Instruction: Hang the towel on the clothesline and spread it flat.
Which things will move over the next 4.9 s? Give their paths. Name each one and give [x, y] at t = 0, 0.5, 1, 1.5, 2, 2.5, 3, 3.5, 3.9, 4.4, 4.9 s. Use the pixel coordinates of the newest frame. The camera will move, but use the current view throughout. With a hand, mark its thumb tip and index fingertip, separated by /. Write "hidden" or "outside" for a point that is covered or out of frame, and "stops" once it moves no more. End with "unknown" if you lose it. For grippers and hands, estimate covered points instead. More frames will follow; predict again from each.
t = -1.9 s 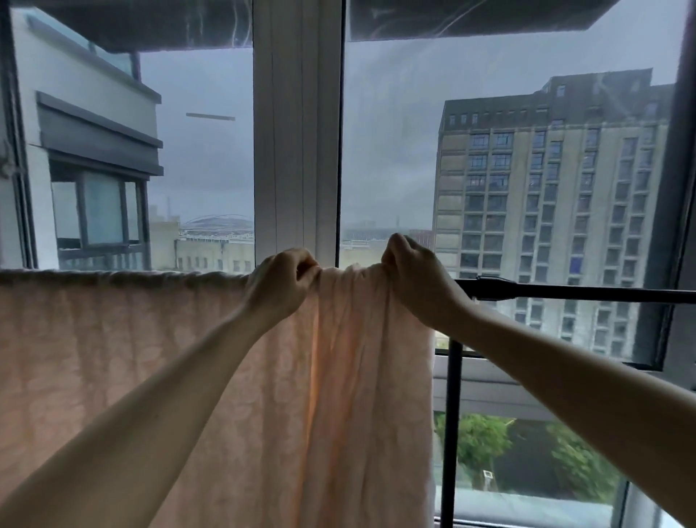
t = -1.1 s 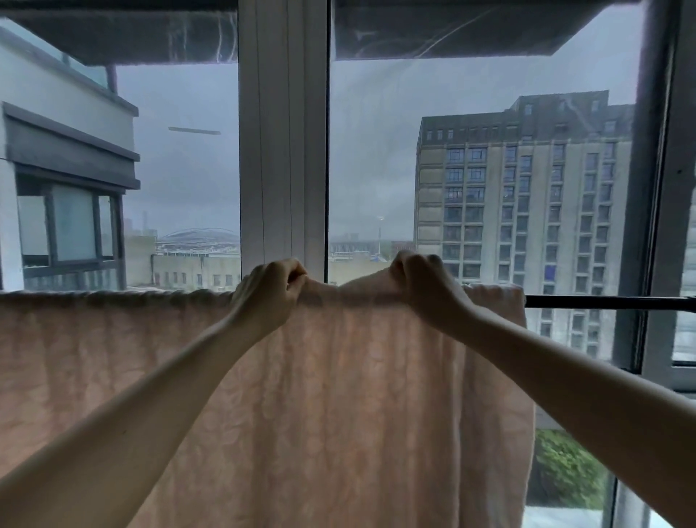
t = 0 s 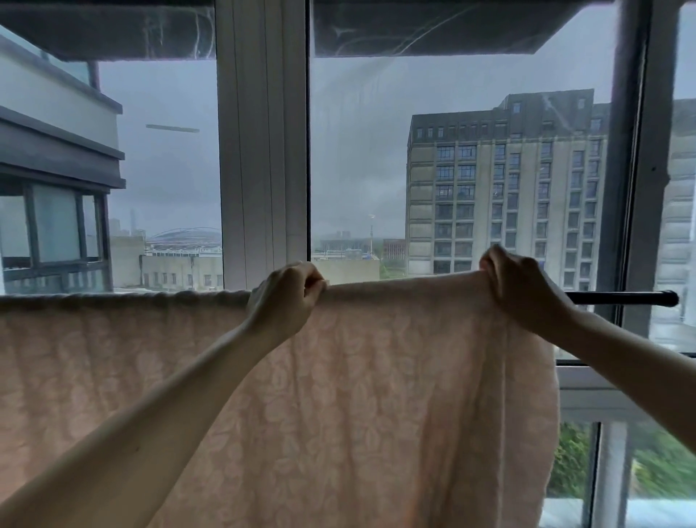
pink patterned towel with navy trim: [288, 408] [290, 408] [317, 404] [354, 409] [395, 415] [393, 410] [412, 405] [404, 399] [402, 413] [445, 413] [428, 407]
left hand: [324, 280]/[321, 285] [331, 285]/[333, 288] [400, 286]/[396, 290] [439, 283]/[436, 283] [433, 282]/[438, 287] [431, 281]/[432, 288] [433, 279]/[432, 286] [396, 253]/[400, 255] [410, 282]/[423, 276] [506, 282]/[504, 286] [453, 277]/[468, 270]
right hand: [489, 265]/[488, 275] [431, 284]/[432, 286] [495, 288]/[481, 286] [490, 286]/[488, 286] [533, 286]/[532, 290] [513, 278]/[513, 288] [576, 279]/[573, 288] [512, 240]/[511, 246] [524, 278]/[516, 279] [590, 282]/[591, 290] [590, 282]/[566, 274]

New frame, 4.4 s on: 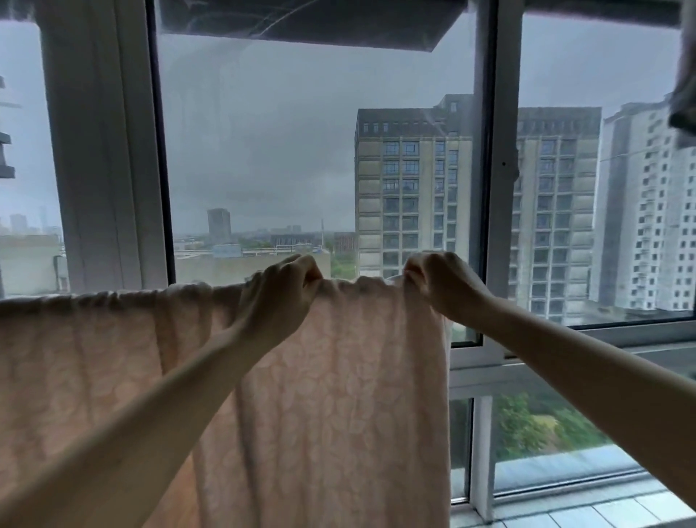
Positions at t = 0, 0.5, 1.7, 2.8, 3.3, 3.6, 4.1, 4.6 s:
pink patterned towel with navy trim: [245, 419] [228, 415] [257, 395] [260, 396] [275, 417] [265, 414] [275, 381] [314, 411]
left hand: [320, 275]/[318, 280] [270, 272]/[286, 264] [323, 266]/[323, 267] [298, 273]/[294, 277] [376, 283]/[376, 284] [326, 272]/[318, 286] [419, 309]/[419, 301] [438, 301]/[433, 308]
right hand: [407, 272]/[410, 279] [408, 272]/[388, 265] [416, 264]/[413, 272] [461, 241]/[440, 259] [448, 265]/[426, 274] [455, 285]/[439, 286] [454, 312]/[455, 307] [426, 301]/[415, 303]

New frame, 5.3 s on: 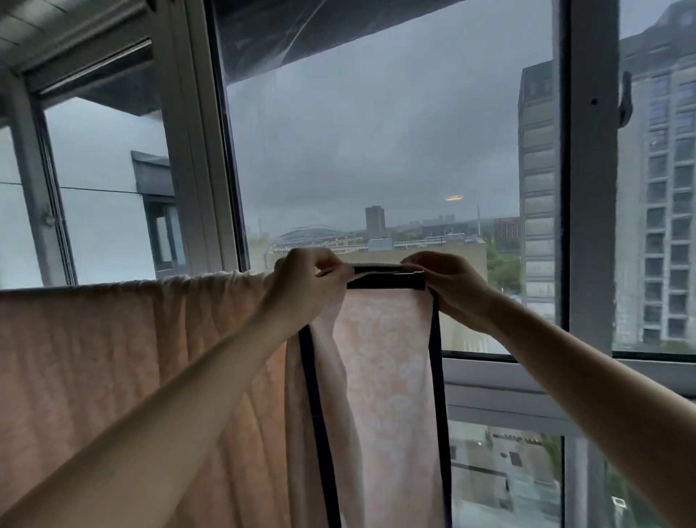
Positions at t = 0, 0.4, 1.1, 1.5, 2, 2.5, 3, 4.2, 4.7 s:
pink patterned towel with navy trim: [245, 419] [242, 437] [246, 441] [250, 478] [279, 451] [226, 429] [244, 461] [236, 462] [257, 454]
left hand: [354, 265]/[349, 277] [377, 289]/[356, 281] [342, 250]/[331, 245] [390, 286]/[387, 282] [380, 257]/[376, 286] [395, 340]/[381, 366] [396, 457]/[386, 506] [360, 490]/[324, 467] outside
right hand: [404, 267]/[400, 272] [415, 273]/[396, 283] [408, 265]/[414, 268] [410, 292]/[413, 304] [409, 270]/[401, 290] [408, 333]/[413, 348] [423, 472]/[423, 483] [392, 483]/[405, 511] [422, 524]/outside

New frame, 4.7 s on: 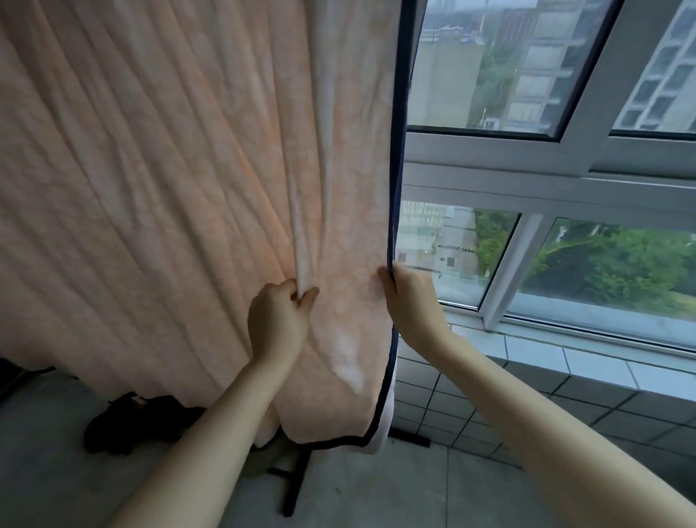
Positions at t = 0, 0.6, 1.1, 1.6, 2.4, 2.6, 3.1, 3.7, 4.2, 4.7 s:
pink patterned towel with navy trim: [212, 207] [218, 210] [196, 202] [159, 191] [163, 193] [176, 196] [139, 227] [69, 151] [89, 127] [120, 112]
left hand: [314, 290]/[295, 309] [331, 338]/[319, 356] [277, 281]/[272, 280] [154, 230]/[102, 217] [186, 276]/[169, 295] [196, 289]/[181, 307] [147, 197]/[131, 222] outside outside outside
right hand: [385, 267]/[393, 291] [396, 315]/[402, 338] [372, 270]/[399, 244] [297, 257]/[346, 253] [392, 246]/[397, 256] [400, 252]/[403, 261] [360, 189]/[382, 191] outside outside outside

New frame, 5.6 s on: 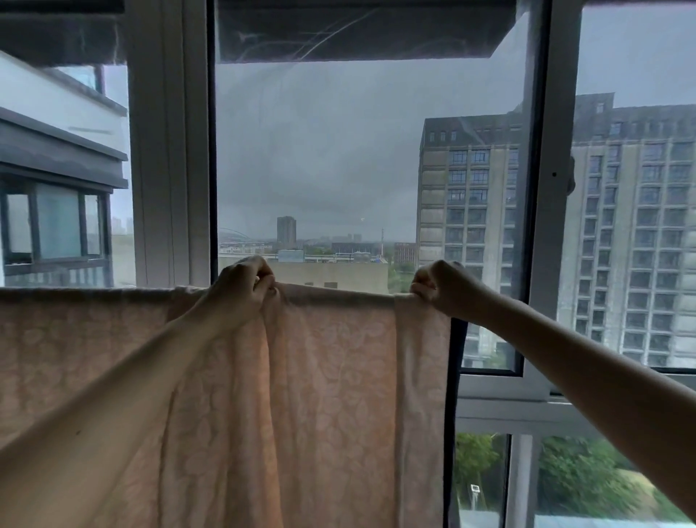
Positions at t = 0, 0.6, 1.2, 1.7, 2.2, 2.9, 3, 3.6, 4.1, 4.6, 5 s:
pink patterned towel with navy trim: [239, 412] [238, 402] [240, 399] [239, 408] [217, 409] [173, 417] [171, 415] [169, 413] [156, 414] [165, 414] [180, 407]
left hand: [272, 277]/[272, 280] [309, 284]/[314, 279] [311, 286]/[308, 290] [338, 279]/[336, 283] [271, 281]/[279, 281] [189, 292]/[198, 290] [192, 291]/[199, 288] [160, 275]/[164, 281] [131, 286]/[139, 285] [140, 270]/[147, 273] [186, 279]/[190, 281]
right hand: [411, 288]/[413, 290] [449, 301]/[447, 299] [438, 289]/[436, 284] [423, 288]/[420, 279] [388, 290]/[385, 279] [355, 284]/[355, 284] [324, 291]/[320, 278] [344, 277]/[340, 279] [253, 280]/[257, 285] [300, 278]/[296, 277] [305, 278]/[302, 272]

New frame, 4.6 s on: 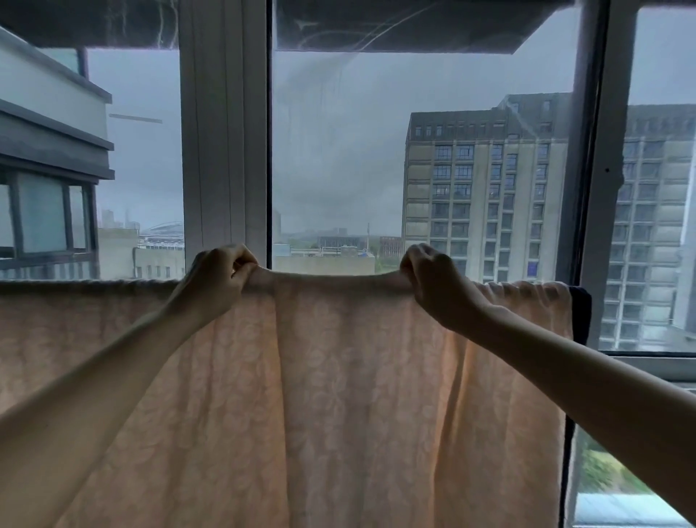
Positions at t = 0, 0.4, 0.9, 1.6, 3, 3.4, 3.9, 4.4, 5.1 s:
pink patterned towel with navy trim: [294, 405] [304, 398] [299, 394] [128, 407] [116, 407] [70, 402] outside outside outside
left hand: [251, 263]/[256, 265] [294, 271]/[298, 274] [242, 269]/[244, 279] [78, 287]/[87, 284] [112, 278]/[111, 282] [49, 282]/[62, 281] outside outside outside
right hand: [410, 270]/[406, 269] [414, 269]/[407, 264] [380, 264]/[374, 266] [179, 282]/[183, 279] [241, 268]/[244, 274] [127, 280]/[135, 283] [31, 282]/[43, 279] [84, 284]/[88, 289] [1, 289]/[22, 280]

